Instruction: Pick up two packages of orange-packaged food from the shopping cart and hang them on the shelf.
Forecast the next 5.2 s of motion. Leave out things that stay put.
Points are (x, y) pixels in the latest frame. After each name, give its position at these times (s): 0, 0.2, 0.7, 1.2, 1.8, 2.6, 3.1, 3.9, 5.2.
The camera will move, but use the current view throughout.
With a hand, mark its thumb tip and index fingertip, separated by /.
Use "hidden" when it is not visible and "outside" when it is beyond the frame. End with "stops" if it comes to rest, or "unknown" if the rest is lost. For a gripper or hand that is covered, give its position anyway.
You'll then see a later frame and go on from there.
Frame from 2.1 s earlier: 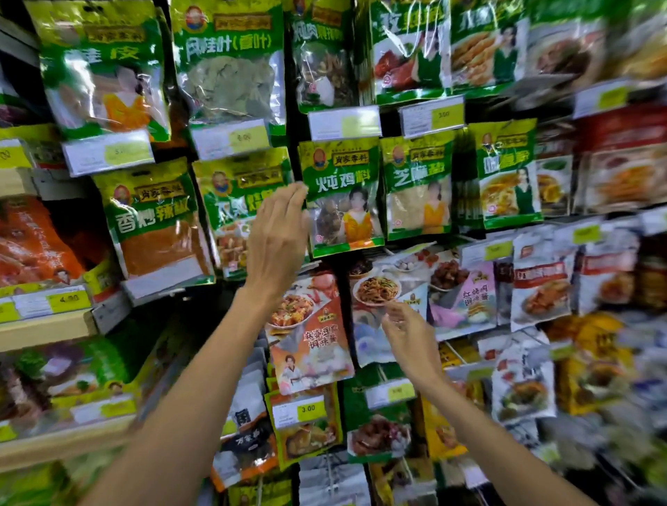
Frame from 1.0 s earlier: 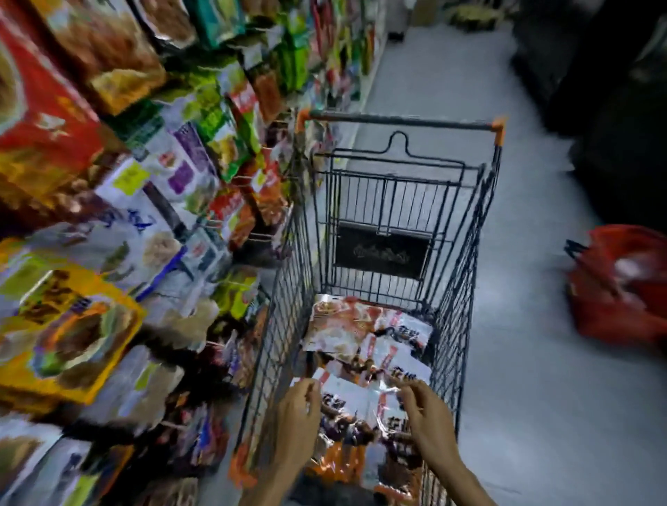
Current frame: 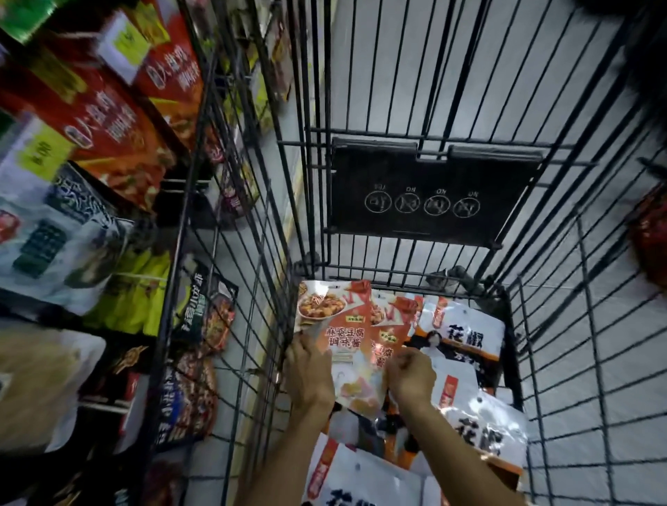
orange mapo tofu sauce packet: (333, 339) (357, 355) (363, 358) (368, 357) (363, 362) hidden hidden hidden hidden
orange mapo tofu sauce packet: (391, 342) (415, 364) (426, 372) (433, 373) (456, 383) hidden hidden hidden hidden
left hand: (327, 344)/(303, 326) (347, 366)/(327, 344) (362, 358)/(320, 332) (363, 361)/(324, 333) (361, 360)/(348, 360) unknown
right hand: (395, 359)/(390, 358) (425, 378)/(419, 374) (411, 357)/(416, 368) (410, 367)/(415, 365) (431, 380)/(440, 375) unknown

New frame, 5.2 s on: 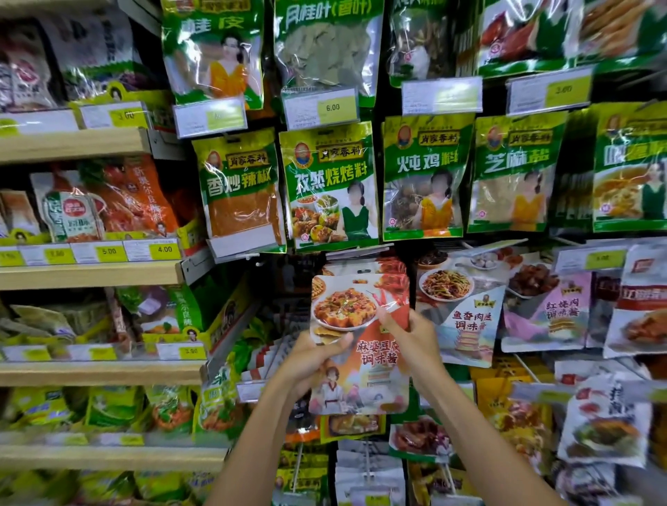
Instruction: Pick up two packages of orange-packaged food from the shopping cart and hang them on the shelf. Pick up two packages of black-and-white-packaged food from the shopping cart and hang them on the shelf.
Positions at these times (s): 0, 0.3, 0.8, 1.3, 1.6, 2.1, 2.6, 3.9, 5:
orange mapo tofu sauce packet: (360, 344) (368, 343) (371, 328) (370, 321) (371, 323) (368, 321) (362, 319) hidden hidden
left hand: (357, 338)/(351, 329) (327, 314)/(325, 323) (311, 138)/(304, 114) (328, 121)/(321, 86) (328, 120)/(321, 85) (327, 120)/(320, 84) (327, 120)/(322, 83) outside outside
right hand: (378, 310)/(380, 313) (382, 304)/(382, 314) (383, 299)/(386, 305) (380, 288)/(382, 298) (379, 275)/(391, 299) (385, 274)/(386, 292) (382, 275)/(386, 292) outside outside

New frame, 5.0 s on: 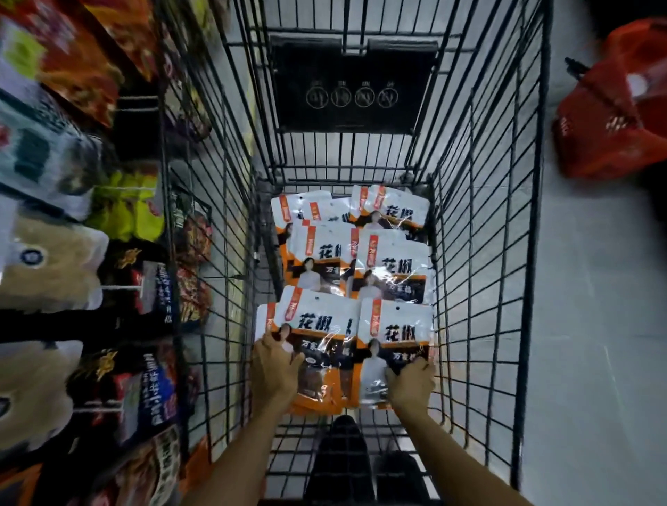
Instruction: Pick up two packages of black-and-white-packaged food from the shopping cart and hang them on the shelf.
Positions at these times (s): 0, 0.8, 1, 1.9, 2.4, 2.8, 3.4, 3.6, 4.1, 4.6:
left hand: (305, 352)/(270, 333) (311, 353)/(280, 330) (307, 349)/(292, 333) unknown
right hand: (388, 368)/(415, 364) (385, 359)/(402, 350) (394, 351)/(406, 338) unknown

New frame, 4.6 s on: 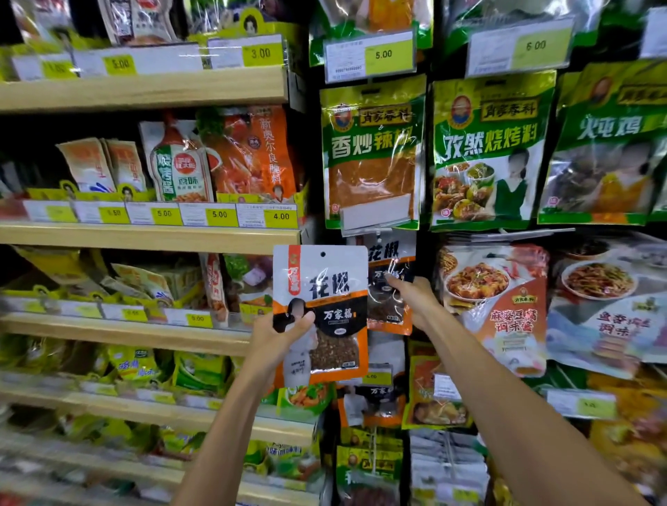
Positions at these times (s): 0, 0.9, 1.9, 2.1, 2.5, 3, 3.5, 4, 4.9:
black-and-white peppercorn packet: (321, 314) (381, 313) (372, 276) (374, 267) (381, 271) hidden hidden hidden hidden
black-and-white peppercorn packet: (388, 282) (378, 238) hidden hidden hidden hidden hidden hidden hidden
left hand: (313, 311)/(289, 322) (291, 235)/(286, 218) (289, 244)/(285, 226) (286, 245)/(282, 225) (404, 337)/(406, 324) outside outside outside outside
right hand: (384, 272)/(404, 275) (398, 297)/(396, 302) (386, 261)/(393, 264) (393, 270)/(407, 271) (507, 394)/(495, 397) outside unknown

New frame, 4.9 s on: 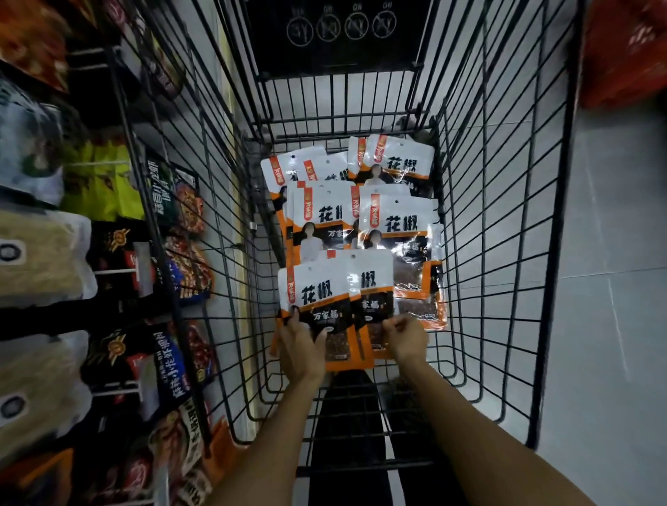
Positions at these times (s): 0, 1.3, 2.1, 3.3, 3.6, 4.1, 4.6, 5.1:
black-and-white peppercorn packet: (322, 310) (293, 319) hidden hidden hidden hidden hidden hidden
black-and-white peppercorn packet: (372, 305) (433, 264) hidden hidden hidden hidden hidden hidden
left hand: (323, 328)/(296, 314) (291, 321)/(263, 315) unknown
right hand: (386, 322)/(386, 326) (430, 278)/(438, 276) unknown

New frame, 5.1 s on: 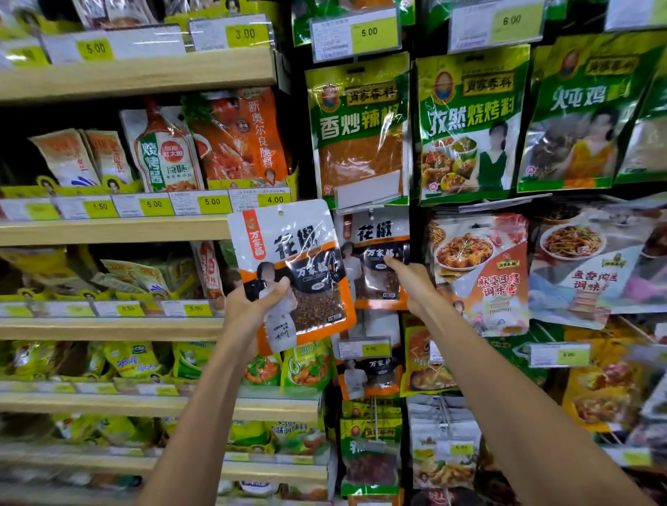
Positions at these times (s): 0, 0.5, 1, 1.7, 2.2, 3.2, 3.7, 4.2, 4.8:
black-and-white peppercorn packet: (293, 275) (338, 299) (381, 293) (373, 268) (371, 251) hidden hidden hidden hidden
black-and-white peppercorn packet: (377, 259) (370, 219) (370, 219) hidden hidden hidden hidden hidden hidden
left hand: (290, 280)/(274, 262) (334, 308)/(328, 301) (269, 223)/(269, 214) (275, 225)/(269, 210) (275, 226)/(269, 210) outside outside outside outside
right hand: (383, 254)/(389, 264) (384, 285)/(380, 288) (397, 284)/(397, 279) (388, 260)/(386, 259) (384, 245)/(397, 249) outside outside outside outside

